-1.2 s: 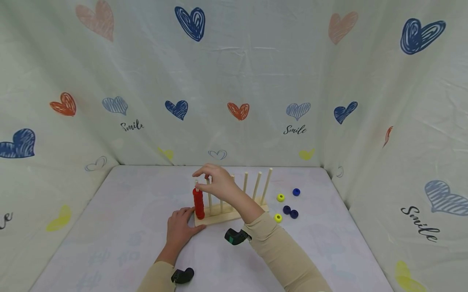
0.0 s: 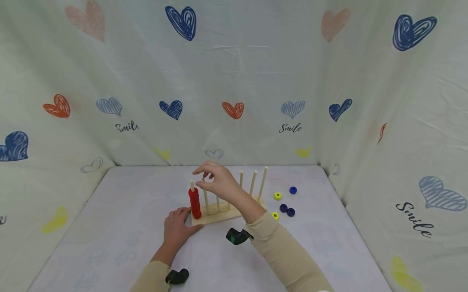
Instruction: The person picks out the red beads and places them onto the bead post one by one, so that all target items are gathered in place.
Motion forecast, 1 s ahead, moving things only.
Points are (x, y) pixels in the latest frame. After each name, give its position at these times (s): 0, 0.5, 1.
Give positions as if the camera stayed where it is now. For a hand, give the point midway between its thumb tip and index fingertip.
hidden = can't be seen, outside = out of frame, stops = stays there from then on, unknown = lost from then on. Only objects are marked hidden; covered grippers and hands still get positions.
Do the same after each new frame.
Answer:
left hand: (193, 219) (191, 216) (185, 212)
right hand: (191, 180) (203, 179) (220, 181)

